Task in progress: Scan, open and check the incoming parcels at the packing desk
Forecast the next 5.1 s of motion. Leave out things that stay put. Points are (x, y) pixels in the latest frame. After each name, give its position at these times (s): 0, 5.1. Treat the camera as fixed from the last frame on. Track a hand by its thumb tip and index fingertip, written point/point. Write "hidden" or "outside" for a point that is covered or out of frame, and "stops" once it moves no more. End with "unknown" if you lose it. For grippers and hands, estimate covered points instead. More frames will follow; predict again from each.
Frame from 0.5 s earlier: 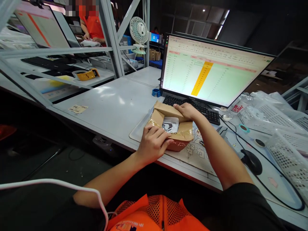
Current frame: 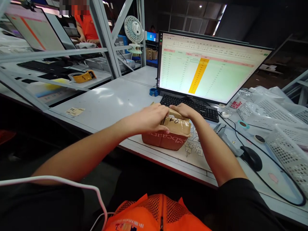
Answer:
right hand: (169, 106)/(176, 115) (270, 175)/(267, 164)

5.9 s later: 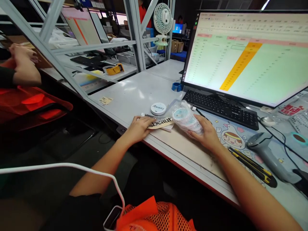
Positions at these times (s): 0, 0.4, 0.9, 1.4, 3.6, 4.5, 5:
flat Sbeauty pouch with dark item: (158, 123) (141, 113) (147, 131) (154, 136) outside (233, 165) (233, 167)
clear plastic bag of round cases: (185, 118) (185, 119) (185, 120) (186, 121) (186, 126) stops
left hand: (152, 128)/(156, 121) (133, 103)/(132, 101) (147, 121)/(146, 113) (158, 144)/(156, 124) (137, 139)/(152, 139) (191, 163)/(195, 159) (176, 154)/(184, 152)
right hand: (189, 131)/(193, 115) (189, 132)/(193, 115) (189, 132)/(193, 115) (188, 132)/(193, 115) outside (258, 164)/(248, 156) unknown

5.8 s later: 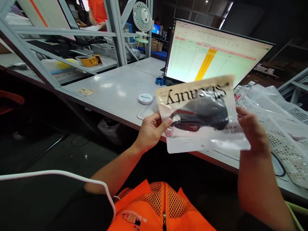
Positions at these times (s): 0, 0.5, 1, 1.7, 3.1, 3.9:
flat Sbeauty pouch with dark item: (201, 116) (217, 143) (196, 136) (169, 126) (114, 98) (120, 94)
left hand: (174, 119)/(174, 118) (181, 154)/(182, 157) (179, 158)/(179, 164) (162, 129)/(158, 124) (128, 99)/(123, 94) (162, 95)/(162, 100)
right hand: (239, 118)/(218, 110) (210, 145)/(214, 149) unknown

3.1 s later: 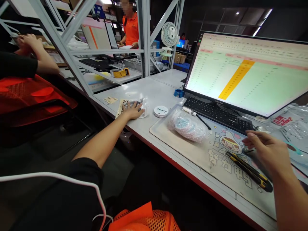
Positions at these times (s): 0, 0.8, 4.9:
left hand: (145, 110)/(141, 105) (179, 112)/(179, 115) (173, 121)/(171, 116)
right hand: (244, 133)/(242, 134) (195, 101)/(200, 112) unknown

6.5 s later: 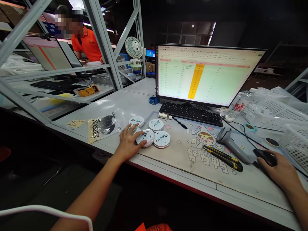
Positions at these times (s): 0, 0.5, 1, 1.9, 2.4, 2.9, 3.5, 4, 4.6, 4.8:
round white Sbeauty case: (136, 133) (129, 132) (129, 132) (132, 130) (120, 134) (182, 114) (198, 129) (195, 132) stops
round white Sbeauty case: (146, 138) (142, 137) (141, 136) (141, 136) (139, 134) stops
grey barcode scanner: (233, 145) (233, 145) (233, 145) (233, 145) (233, 145) (233, 145) (228, 137) (227, 137) (223, 138) (221, 135)
left hand: (144, 139)/(143, 134) (139, 137)/(138, 131) (139, 137)/(138, 131) (143, 139)/(137, 129) (123, 132)/(117, 126) (181, 113)/(177, 102) (190, 131)/(196, 132) (191, 134)/(198, 138) (190, 135)/(196, 139) (187, 135)/(196, 138)
right hand: (258, 158)/(262, 152) (258, 157)/(261, 150) (258, 156)/(260, 149) (258, 156)/(261, 150) (258, 157)/(262, 150) (266, 149)/(273, 144) (225, 131)/(228, 128) (228, 145)/(231, 143) (220, 145)/(217, 142) (218, 144)/(217, 141)

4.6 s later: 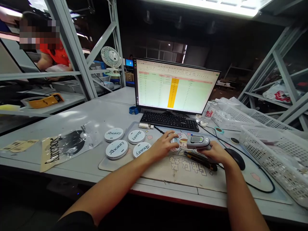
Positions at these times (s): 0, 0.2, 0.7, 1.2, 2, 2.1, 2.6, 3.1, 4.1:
round white Sbeauty case: (175, 142) (174, 142) (178, 139) (178, 147) (170, 138) (172, 141) (172, 140) (177, 140) (177, 148)
left hand: (171, 144)/(177, 147) (169, 144)/(177, 146) (172, 145)/(180, 140) (184, 162)/(184, 135) (170, 132)/(173, 129) (173, 136)/(176, 132) (161, 124)/(163, 126) (175, 145)/(174, 144) (176, 150)/(179, 149)
right hand: (198, 150)/(195, 147) (196, 149)/(195, 146) (195, 139)/(196, 135) (182, 142)/(171, 141) (172, 147)/(175, 131) (172, 146)/(171, 134) (174, 151)/(175, 132) (181, 144)/(175, 136) (181, 144)/(174, 146)

